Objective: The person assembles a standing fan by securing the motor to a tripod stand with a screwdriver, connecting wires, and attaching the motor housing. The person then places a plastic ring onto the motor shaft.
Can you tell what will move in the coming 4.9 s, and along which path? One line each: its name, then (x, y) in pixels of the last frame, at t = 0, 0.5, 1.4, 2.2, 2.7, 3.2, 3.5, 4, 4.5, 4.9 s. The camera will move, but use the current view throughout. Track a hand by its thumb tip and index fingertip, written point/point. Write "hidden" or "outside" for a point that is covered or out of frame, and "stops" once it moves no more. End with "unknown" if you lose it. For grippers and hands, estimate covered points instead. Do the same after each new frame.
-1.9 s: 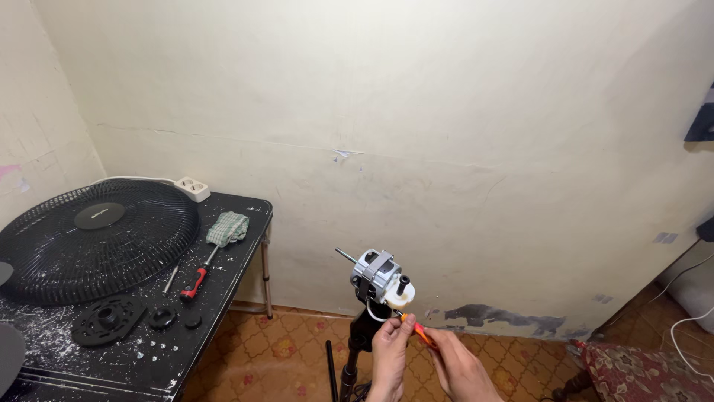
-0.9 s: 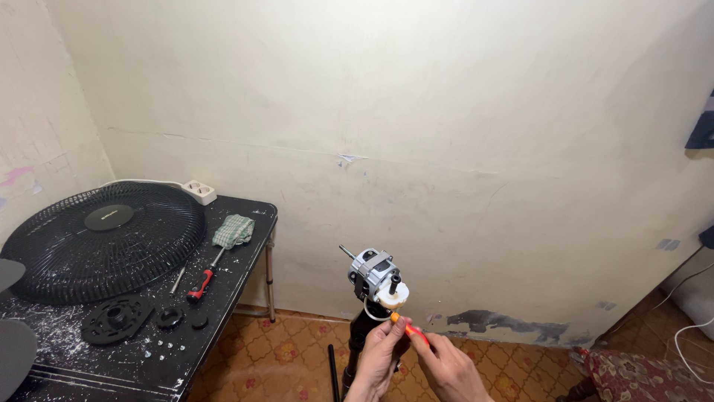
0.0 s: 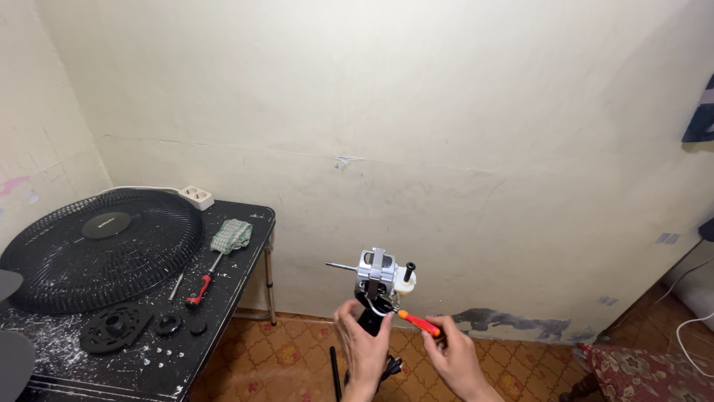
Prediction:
red and orange screwdriver: (418, 323) (439, 321) (433, 324) (433, 307) (422, 313) (423, 322) (429, 315) (426, 319) stops
fan motor on black stand: (382, 275) (396, 281) (395, 278) (385, 276) (378, 276) (381, 278) stops
left hand: (390, 318)/(353, 304) (403, 309)/(387, 267) (403, 310)/(397, 273) (395, 305)/(387, 270) (387, 303)/(378, 268) (389, 309)/(383, 272) stops
right hand: (427, 338)/(431, 325) (445, 332)/(441, 318) (447, 329)/(441, 328) (451, 306)/(446, 288) (427, 323)/(433, 307) (425, 331)/(430, 320) (430, 323)/(431, 300) (428, 331)/(432, 314) (427, 320)/(431, 309) (425, 324)/(431, 315)

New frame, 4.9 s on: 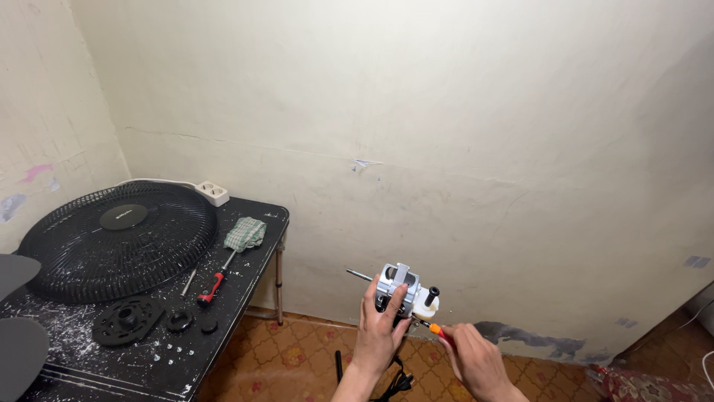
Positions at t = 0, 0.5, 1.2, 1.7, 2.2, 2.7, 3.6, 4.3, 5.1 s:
red and orange screwdriver: (440, 332) (433, 334) (414, 379) (270, 394) outside outside stops
fan motor on black stand: (403, 290) (404, 295) (412, 312) (412, 312) (421, 313) (413, 305) (408, 295) (416, 300) (423, 310)
left hand: (408, 321)/(405, 284) (410, 325)/(403, 283) (413, 394)/(395, 361) (285, 383)/(276, 370) outside (345, 371)/(316, 341) (411, 329)/(382, 258) (415, 336)/(386, 257) (420, 347)/(419, 283)
right hand: (440, 340)/(447, 332) (433, 341)/(439, 329) (411, 372)/(412, 359) (428, 360)/(437, 356) (441, 349)/(447, 317) (415, 352)/(418, 314) (381, 347)/(387, 335) (425, 337)/(412, 340) (416, 340)/(409, 338)

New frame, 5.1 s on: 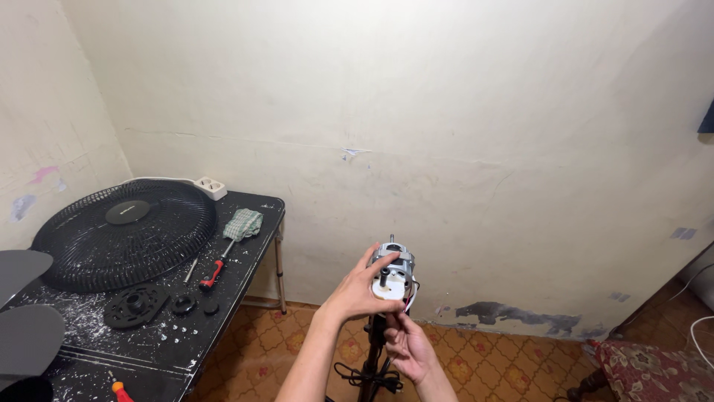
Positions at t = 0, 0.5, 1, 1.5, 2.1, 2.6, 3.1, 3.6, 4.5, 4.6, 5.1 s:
left hand: (398, 309)/(397, 253) (390, 316)/(396, 258) (391, 313)/(397, 256) (391, 312)/(395, 256) (391, 313)/(394, 256) (388, 314)/(394, 257) (389, 314)/(392, 260) (388, 316)/(393, 261) stops

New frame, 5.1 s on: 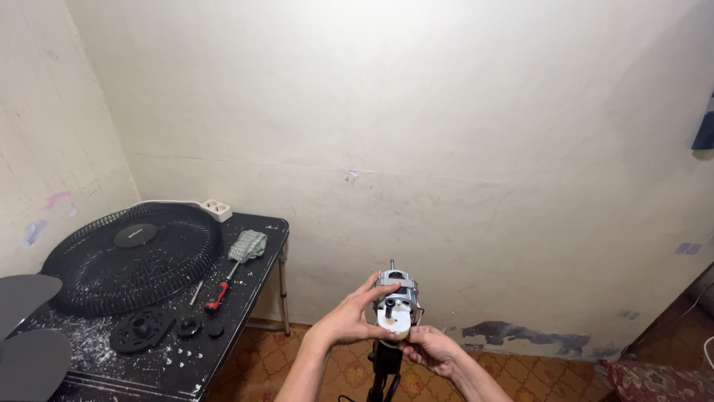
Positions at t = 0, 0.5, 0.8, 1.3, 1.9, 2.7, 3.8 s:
black capacitor with wires: hidden hidden hidden hidden hidden (413, 359) (451, 357)
left hand: (391, 342)/(398, 284) (394, 332)/(377, 271) (396, 354)/(376, 320) (398, 366)/(389, 349) (397, 349)/(395, 336) (393, 351)/(401, 366) (401, 354)/(402, 355)
right hand: (402, 330)/(398, 337) (416, 318)/(412, 343) (419, 343)/(418, 333) (415, 358)/(407, 365) (413, 359)/(399, 347) (412, 346)/(408, 358) (457, 356)/(451, 341)

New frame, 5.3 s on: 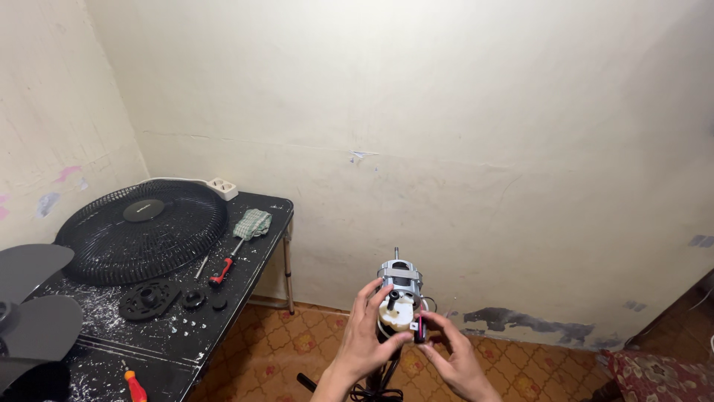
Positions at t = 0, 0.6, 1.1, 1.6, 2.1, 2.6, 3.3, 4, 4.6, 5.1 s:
red and orange screwdriver: (135, 386) (135, 386) (135, 386) (135, 386) (135, 386) (135, 386) (135, 386) (161, 379) (287, 379) (408, 379)
black capacitor with wires: (419, 329) (420, 329) (435, 336) (433, 343) (420, 343) (422, 337) stops
small silver screw: hidden hidden hidden hidden (286, 337) (339, 351) (181, 401) outside (293, 366) (382, 359)
left hand: (410, 337)/(387, 286) (293, 340)/(292, 333) (193, 344)/(192, 334) (193, 338)/(190, 338) (283, 343)/(283, 332) (334, 352)/(337, 345) outside outside (279, 366)/(285, 363) (369, 355)/(372, 357)
right hand: (423, 347)/(423, 314) (430, 342)/(430, 314) (436, 339)/(440, 309) (432, 351)/(434, 318) (425, 357)/(434, 323) (422, 364)/(428, 345) (247, 383)/(241, 375) (173, 386)/(169, 370) (321, 385)/(302, 364) (410, 385)/(398, 360)

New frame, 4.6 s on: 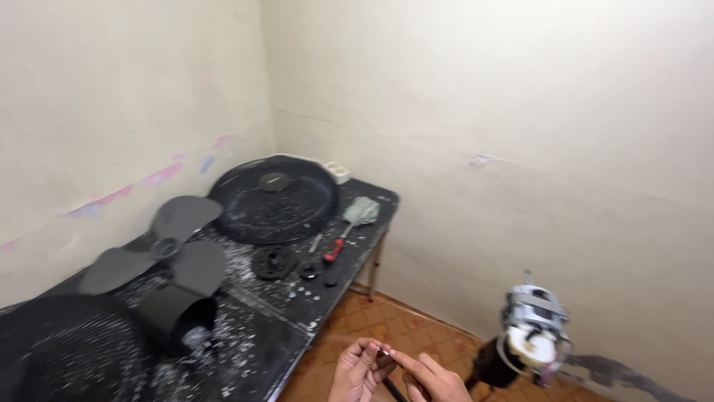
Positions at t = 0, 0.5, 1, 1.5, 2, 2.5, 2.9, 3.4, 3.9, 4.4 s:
red and orange screwdriver: (380, 360) (506, 397) (534, 368) (559, 372) (556, 389) (542, 382) (544, 395) (551, 383) (559, 371) (562, 351)
black capacitor with wires: (547, 375) (547, 375) (547, 375) (548, 337) (532, 355) (517, 356) (517, 356) (517, 356) (520, 355) (536, 346)
small silver screw: (383, 351) (470, 369) (455, 349) (479, 350) (511, 358) (488, 375) (490, 390) (509, 396) (525, 367) (530, 349)
left hand: (370, 346)/(375, 346) (457, 362)/(459, 364) (449, 347)/(454, 344) (471, 350)/(472, 343) (507, 363)/(507, 354) (484, 377)/(483, 369) (484, 387)/(484, 382) (496, 397)/(497, 397) (502, 382)/(490, 361) (512, 382)/(503, 366)
right hand: (410, 376)/(398, 351) outside/(493, 375) (500, 368)/(518, 339) (521, 363)/(539, 345) (517, 379)/(534, 363) (538, 376)/(529, 376) (524, 399)/(520, 375) (527, 397)/(529, 387) (531, 371)/(531, 362) (535, 353)/(535, 344)

